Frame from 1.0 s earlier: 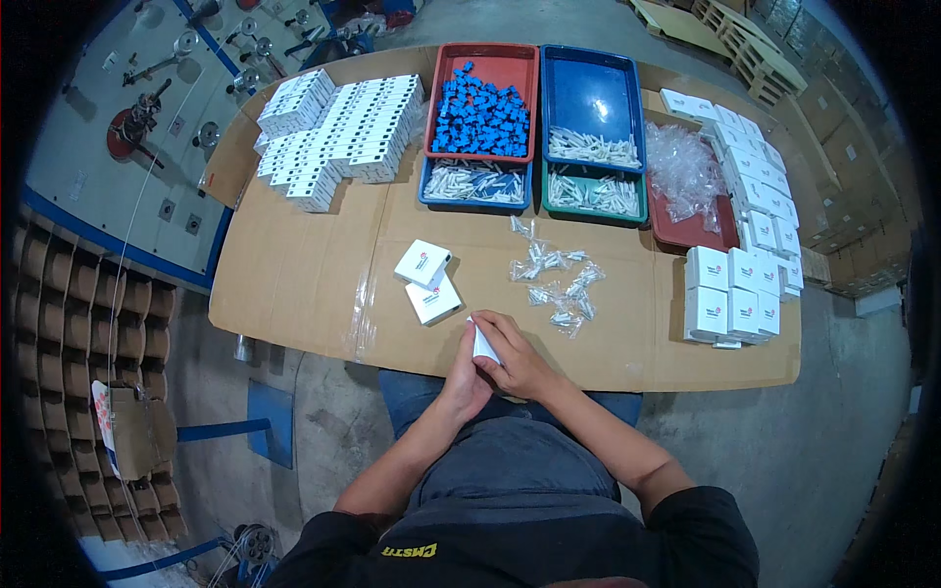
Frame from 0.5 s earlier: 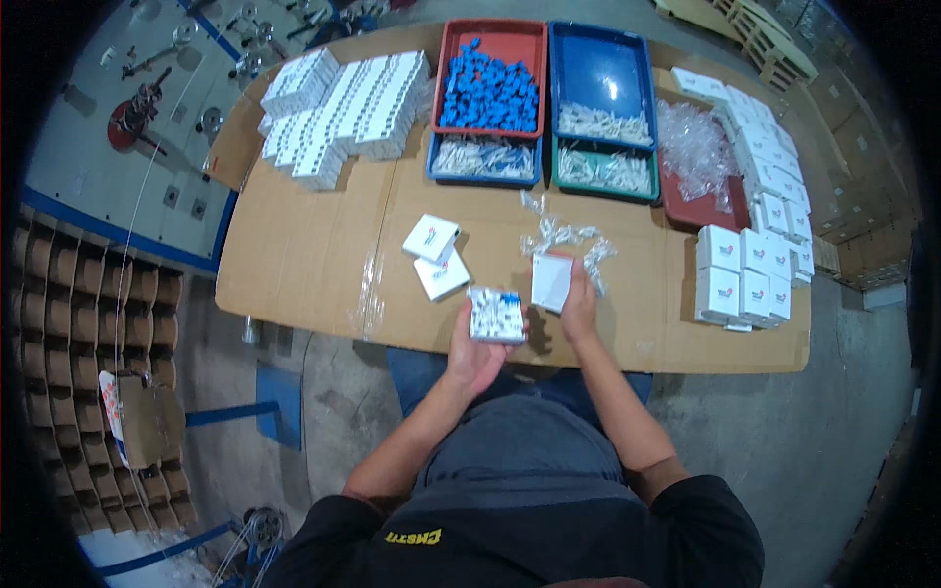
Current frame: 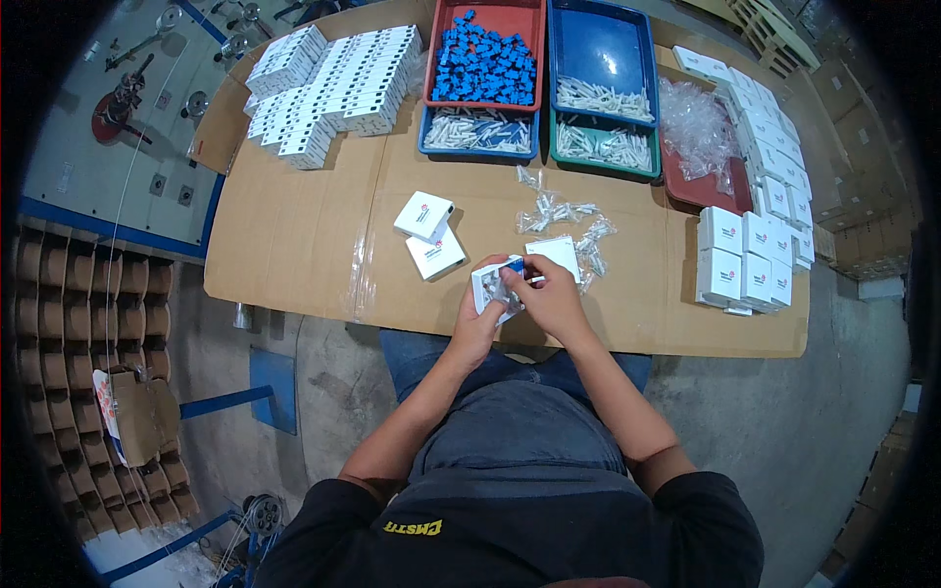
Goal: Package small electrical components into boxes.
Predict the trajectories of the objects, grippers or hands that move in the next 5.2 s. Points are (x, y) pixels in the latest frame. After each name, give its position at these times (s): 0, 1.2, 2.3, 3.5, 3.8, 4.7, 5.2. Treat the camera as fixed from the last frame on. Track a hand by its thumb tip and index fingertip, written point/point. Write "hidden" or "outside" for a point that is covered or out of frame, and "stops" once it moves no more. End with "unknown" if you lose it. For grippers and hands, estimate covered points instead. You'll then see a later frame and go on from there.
white patterned box tray with components: (497, 290) (483, 285) (471, 275) (471, 275) (471, 275) hidden hidden
white box lid with logo: (423, 216) (423, 216) (416, 220) (550, 261) stops
left hand: (502, 303)/(500, 256) (474, 274)/(493, 259) (419, 283)/(434, 276) (485, 279)/(498, 254) (504, 311)/(506, 265) (489, 285)/(488, 271) (441, 277)/(409, 227)
right hand: (510, 272)/(516, 263) (500, 290)/(504, 289) (420, 240)/(421, 192) (539, 262)/(555, 232) (501, 277)/(503, 272) (505, 256)/(498, 231) (566, 239)/(573, 219)

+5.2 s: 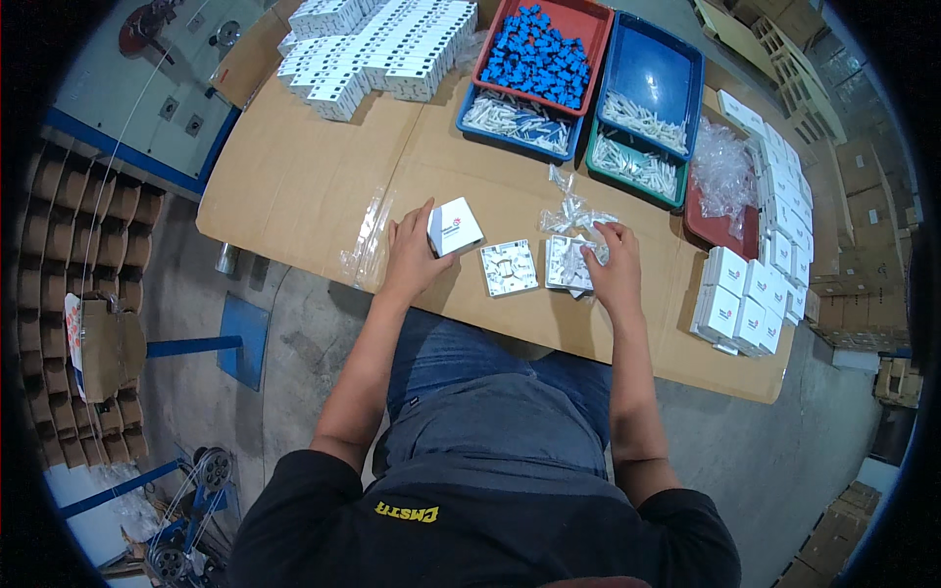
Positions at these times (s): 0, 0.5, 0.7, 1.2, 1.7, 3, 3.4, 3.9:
white box lid with logo: (454, 226) (503, 260) (519, 261) (514, 290) (595, 251) (612, 258) (612, 258) hidden
white patterned box tray with components: hidden hidden hidden hidden (513, 279) (476, 264) (480, 259) (467, 236)
small clear bag of white parts: hidden hidden hidden hidden hidden (500, 270) (552, 266) (584, 238)
left hand: (451, 257)/(430, 200) (512, 297)/(495, 226) (483, 262)/(490, 236) (507, 255)/(537, 254) (501, 262)/(522, 243) (476, 256)/(480, 237) (462, 236)/(482, 226) (442, 221)/(413, 205)
right hand: (584, 245)/(594, 227) (491, 259)/(502, 223) (506, 280)/(513, 234) (511, 298)/(515, 251) (588, 251)/(607, 225) (497, 262)/(496, 250) (564, 258)/(566, 256) (580, 234)/(580, 226)

